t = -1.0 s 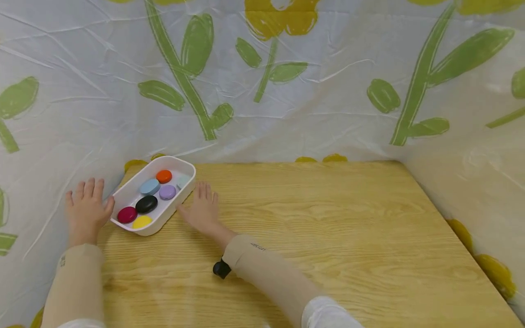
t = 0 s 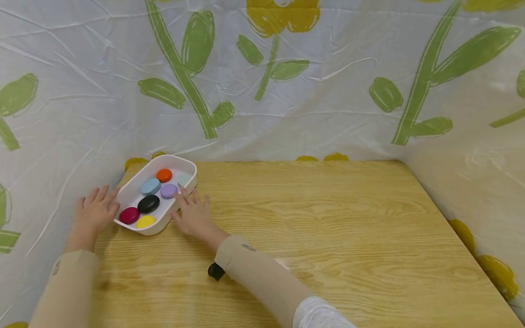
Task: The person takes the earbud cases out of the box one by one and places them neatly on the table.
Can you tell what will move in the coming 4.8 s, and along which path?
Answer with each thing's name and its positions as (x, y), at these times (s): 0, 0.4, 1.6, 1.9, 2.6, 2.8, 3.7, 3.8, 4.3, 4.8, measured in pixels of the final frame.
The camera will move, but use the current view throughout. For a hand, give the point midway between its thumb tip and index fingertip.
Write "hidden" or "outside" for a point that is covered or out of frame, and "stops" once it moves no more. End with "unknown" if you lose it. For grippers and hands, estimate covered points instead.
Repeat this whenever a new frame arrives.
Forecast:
white plastic box: (154, 195) (159, 197) (164, 199) (164, 199) (166, 201) (169, 203) (198, 220) (202, 221) (209, 228) (216, 234)
lavender earbud case: (169, 190) (172, 192) (176, 195) (177, 195) (178, 195) (181, 198) (207, 212) (210, 214) (216, 219) (222, 224)
black oval earbud case: (148, 204) (154, 207) (160, 212) (161, 212) (164, 213) (167, 216) (196, 233) (199, 235) (205, 241) (212, 247)
yellow earbud case: (145, 221) (155, 224) (167, 228) (167, 228) (170, 230) (175, 232) (208, 252) (212, 254) (218, 261) (225, 269)
pale green earbud case: (184, 179) (186, 180) (189, 182) (189, 181) (190, 182) (192, 184) (218, 196) (222, 198) (228, 202) (234, 207)
magenta earbud case: (130, 215) (136, 221) (145, 227) (146, 226) (148, 228) (152, 232) (183, 253) (186, 255) (192, 262) (198, 269)
left hand: (127, 193) (129, 202) (147, 191) (149, 191) (150, 194) (151, 198) (178, 216) (180, 217) unknown
right hand: (181, 201) (187, 200) (196, 197) (196, 197) (203, 197) (206, 198) (237, 213) (240, 215) unknown

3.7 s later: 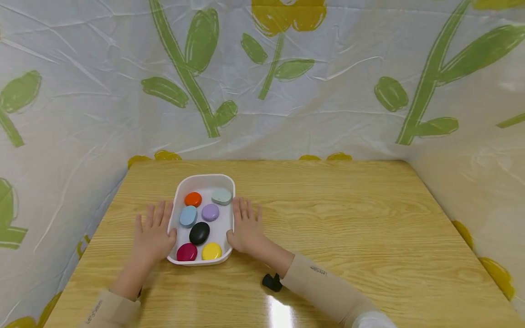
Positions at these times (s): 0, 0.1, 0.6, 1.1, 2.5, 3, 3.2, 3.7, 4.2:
white plastic box: (202, 220) (205, 221) (212, 227) (219, 234) stops
lavender earbud case: (210, 212) (213, 214) (219, 219) (226, 224) (223, 225) stops
black oval earbud case: (199, 233) (203, 235) (209, 241) (215, 247) stops
yellow earbud case: (212, 251) (215, 254) (221, 261) (228, 268) stops
pale green earbud case: (221, 196) (225, 198) (231, 202) (237, 207) hidden (238, 207) stops
magenta earbud case: (187, 252) (189, 255) (196, 262) (202, 268) stops

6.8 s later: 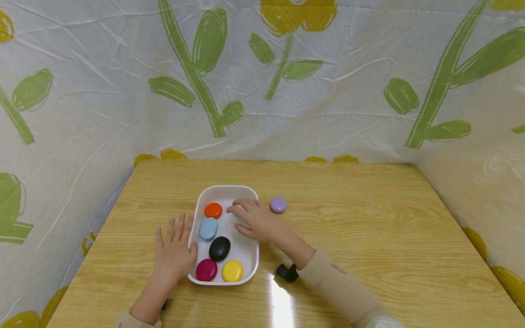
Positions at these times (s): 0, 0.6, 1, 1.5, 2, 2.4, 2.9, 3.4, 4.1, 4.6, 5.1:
black oval earbud case: (220, 249) (218, 249) (217, 249) (220, 243) (261, 205) (291, 202) (298, 205) stops
right hand: (240, 219) (223, 253) (220, 256) (222, 248) (263, 205) (293, 201) (301, 204) (302, 205) (280, 203) (244, 249) (236, 275)

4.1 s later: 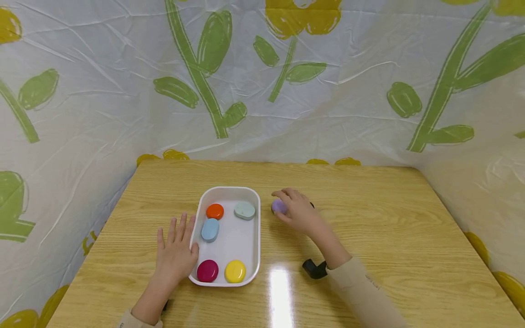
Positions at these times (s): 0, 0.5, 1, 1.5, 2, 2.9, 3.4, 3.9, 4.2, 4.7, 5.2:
yellow earbud case: (235, 272) (235, 272) (235, 272) (234, 275) (233, 275) (266, 216) (307, 203) (325, 207) stops
right hand: (282, 205) (246, 251) (237, 277) (237, 281) (239, 281) (269, 219) (310, 205) (329, 209) (329, 211) (329, 209) (306, 194)

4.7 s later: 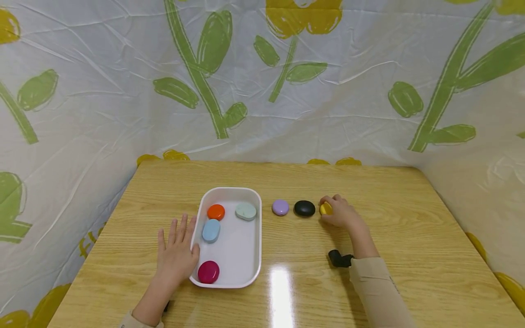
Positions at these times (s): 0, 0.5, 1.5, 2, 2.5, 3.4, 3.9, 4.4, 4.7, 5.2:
pale green earbud case: (245, 211) (245, 211) (245, 211) (244, 209) (244, 207) (253, 194) (313, 189) (352, 203) (352, 212) (353, 213)
right hand: (330, 210) (307, 195) (244, 209) (243, 213) (244, 216) (256, 201) (316, 191) (355, 205) (358, 215) (359, 215)

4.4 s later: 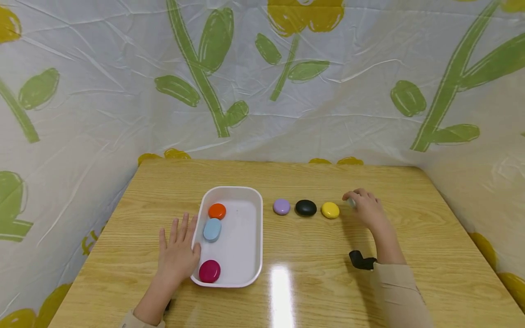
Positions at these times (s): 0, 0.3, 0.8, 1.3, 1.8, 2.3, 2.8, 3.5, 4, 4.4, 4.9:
pale green earbud case: (354, 202) (353, 212) (354, 213) (358, 213) stops
magenta earbud case: (209, 272) (209, 272) (209, 272) (209, 272) (209, 272) (209, 272) (209, 272) (222, 273) (246, 229) (277, 222) (282, 230)
right hand: (357, 204) (359, 214) (360, 214) (319, 202) (253, 241) (224, 276) (218, 279) (226, 278) (249, 234) (278, 224) (285, 231)

